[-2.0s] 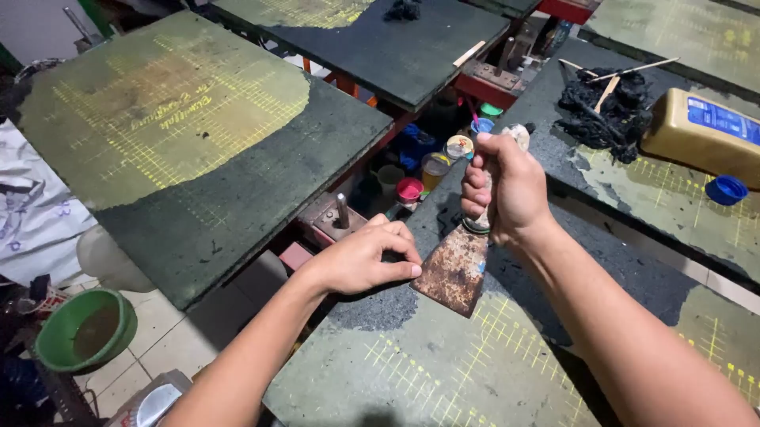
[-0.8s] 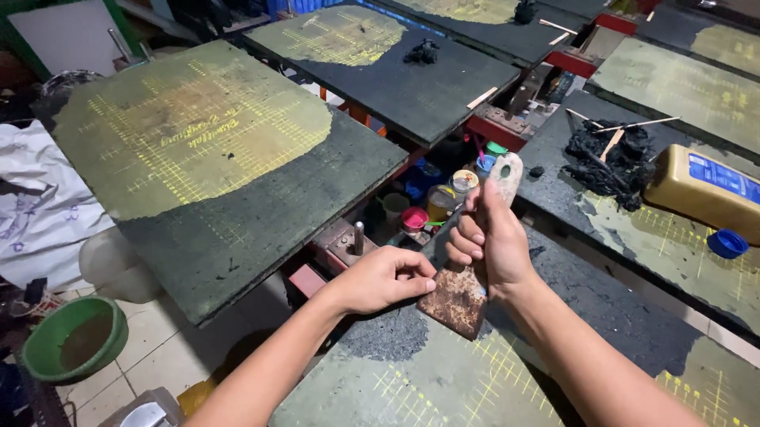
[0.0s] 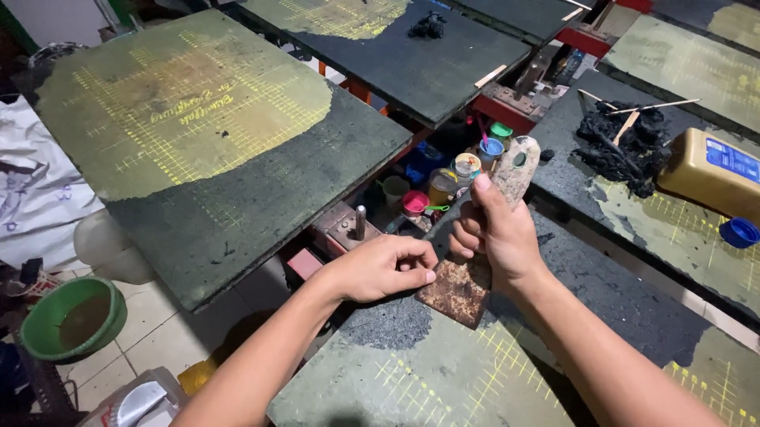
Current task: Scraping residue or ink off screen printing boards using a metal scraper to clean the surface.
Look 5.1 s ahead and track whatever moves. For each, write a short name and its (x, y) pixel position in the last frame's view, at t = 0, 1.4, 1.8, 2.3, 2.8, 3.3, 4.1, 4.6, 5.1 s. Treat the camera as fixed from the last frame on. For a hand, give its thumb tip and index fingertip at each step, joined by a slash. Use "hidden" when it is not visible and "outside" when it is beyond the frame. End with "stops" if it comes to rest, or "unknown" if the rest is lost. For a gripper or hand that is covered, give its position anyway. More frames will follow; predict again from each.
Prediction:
rusty metal scraper: (480, 240) (481, 244) (483, 250) (480, 250) (485, 251) (480, 257) (491, 253) stops
right hand: (480, 179)/(481, 208) (480, 187)/(492, 206) (476, 199)/(490, 215) (470, 203)/(481, 215) (477, 195)/(491, 216) (478, 193)/(491, 225) (478, 205)/(495, 227) (492, 189)/(507, 222) (484, 207)/(500, 224)

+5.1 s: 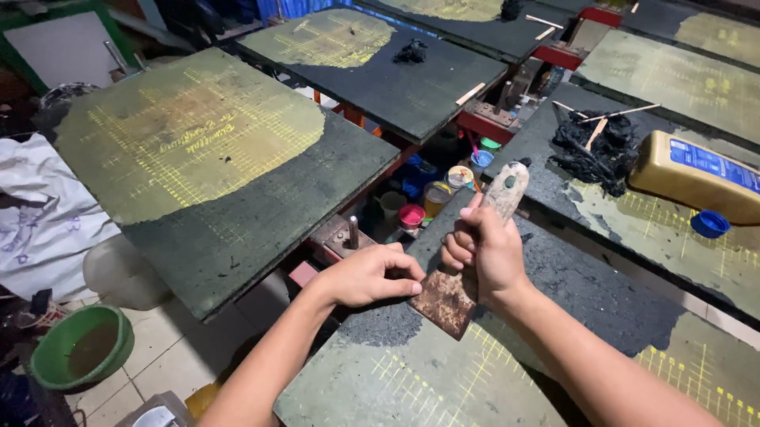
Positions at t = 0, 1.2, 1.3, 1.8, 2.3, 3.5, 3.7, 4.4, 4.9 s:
left hand: (418, 291)/(422, 286) (421, 288)/(422, 285) (420, 290)/(420, 287) (418, 294)/(416, 291) (420, 292)/(420, 288) (420, 294)/(425, 290) (402, 285)/(421, 256) (413, 285)/(417, 291) (416, 286)/(420, 291)
right hand: (461, 211)/(476, 226) (459, 210)/(471, 219) (457, 213)/(470, 222) (452, 217)/(466, 227) (457, 209)/(468, 220) (456, 212)/(466, 221) (457, 205)/(463, 217) (483, 185)/(465, 190) (463, 193)/(478, 224)

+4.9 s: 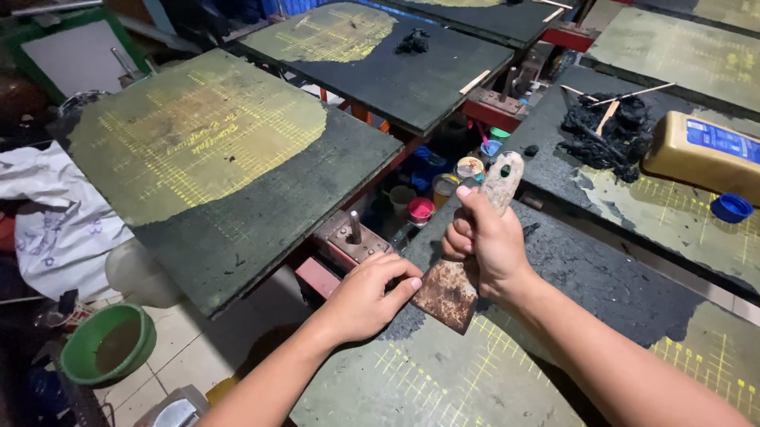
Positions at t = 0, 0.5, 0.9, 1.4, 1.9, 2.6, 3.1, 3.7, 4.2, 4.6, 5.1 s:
rusty metal scraper: (468, 247) (467, 249) (467, 252) (468, 242) (463, 250) (461, 246) (463, 240) (458, 240) (470, 229) (470, 229) (478, 225)
left hand: (417, 281)/(421, 286) (419, 282)/(420, 289) (419, 283)/(416, 295) (412, 279)/(427, 270) (415, 281)/(417, 293) (417, 280)/(422, 276) (413, 280)/(419, 274) (409, 264)/(421, 260) (398, 265)/(414, 257) (399, 270)/(396, 277) (373, 294)/(385, 292)
right hand: (461, 185)/(477, 217) (459, 192)/(480, 220) (457, 196)/(478, 223) (466, 184)/(484, 214) (454, 193)/(474, 219) (452, 191)/(467, 214) (454, 194)/(470, 207) (450, 195)/(467, 210) (465, 177)/(478, 195) (463, 179)/(481, 197) (472, 174)/(488, 192)

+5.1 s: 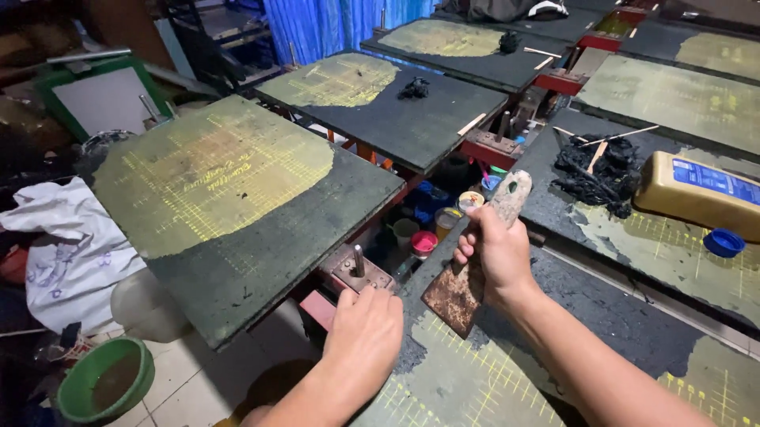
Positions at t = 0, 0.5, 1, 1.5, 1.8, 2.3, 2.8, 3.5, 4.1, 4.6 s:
rusty metal scraper: (475, 257) (477, 257) (474, 256) (470, 264) (464, 264) (457, 266) (453, 270) (457, 266) (451, 268) (451, 271)
left hand: (375, 326)/(386, 324) (290, 235)/(283, 239) (362, 305)/(360, 310) (432, 293)/(435, 291) (427, 298)/(429, 300) (423, 301)/(420, 307) (417, 309)/(410, 312) (424, 302)/(421, 307) (418, 308)/(413, 313) (418, 312)/(416, 316)
right hand: (468, 209)/(484, 226) (467, 208)/(471, 227) (469, 205)/(470, 223) (478, 193)/(466, 218) (477, 191)/(463, 212) (460, 198)/(453, 212) (451, 206)/(446, 217) (468, 196)/(451, 216) (454, 200)/(441, 222) (454, 203)/(440, 229)

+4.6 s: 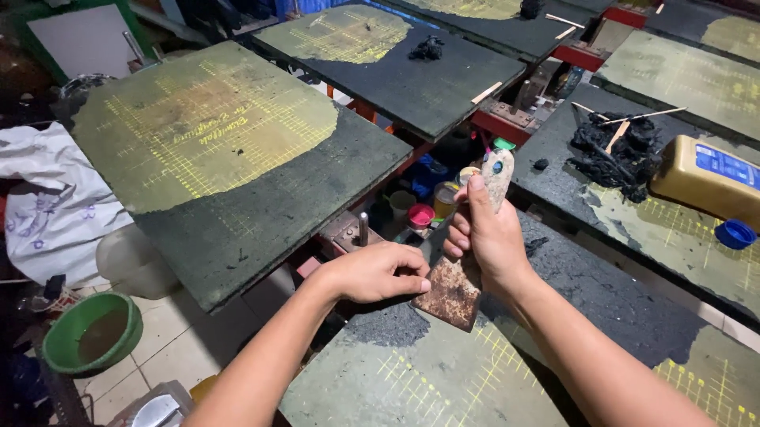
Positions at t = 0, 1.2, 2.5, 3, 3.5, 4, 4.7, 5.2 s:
rusty metal scraper: (464, 247) (477, 253) (475, 260) (473, 258) (476, 259) (472, 261) (475, 287) (528, 353)
left hand: (425, 287)/(422, 290) (428, 260)/(435, 268) (427, 286)/(425, 287) (426, 287)/(419, 291) (426, 289)/(419, 290) (426, 292)/(409, 294) (412, 275)/(411, 289) (406, 333)/(413, 289)
right hand: (475, 174)/(456, 201) (476, 199)/(493, 219) (477, 196)/(490, 229) (473, 192)/(486, 225) (474, 199)/(489, 229) (474, 203)/(486, 228) (530, 245)/(512, 207) (561, 382)/(523, 333)

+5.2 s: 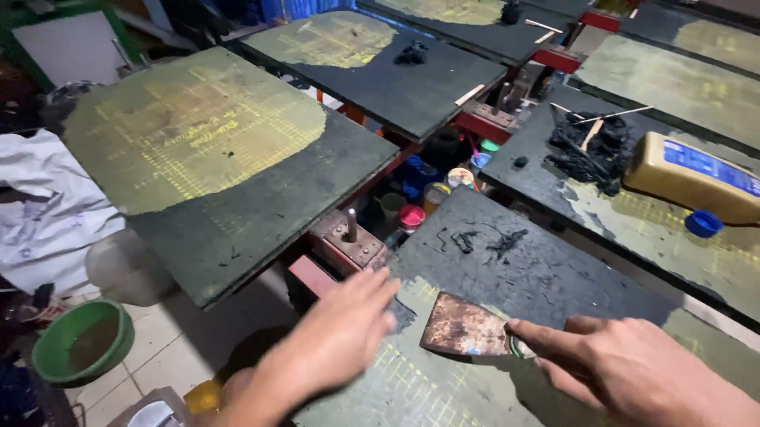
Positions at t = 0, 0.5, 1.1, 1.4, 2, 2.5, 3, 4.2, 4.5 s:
rusty metal scraper: (511, 338) (495, 318) (490, 339) (484, 340) (485, 340) (480, 271) (508, 247) (471, 254) (468, 253)
left hand: (395, 322)/(401, 281) (411, 356)/(399, 295) (389, 348)/(397, 297) (388, 347)/(396, 299) (384, 344)/(395, 299) (400, 349)/(394, 295) (429, 382)/(422, 323) (414, 362)/(413, 310) (408, 300)/(415, 300)
right hand: (541, 363)/(506, 320) (530, 339)/(499, 311) (527, 356)/(502, 341) (522, 353)/(488, 331) (523, 357)/(489, 334) (542, 307)/(525, 294) (567, 236)/(533, 214) (498, 196)/(478, 198) (499, 197)/(476, 192)

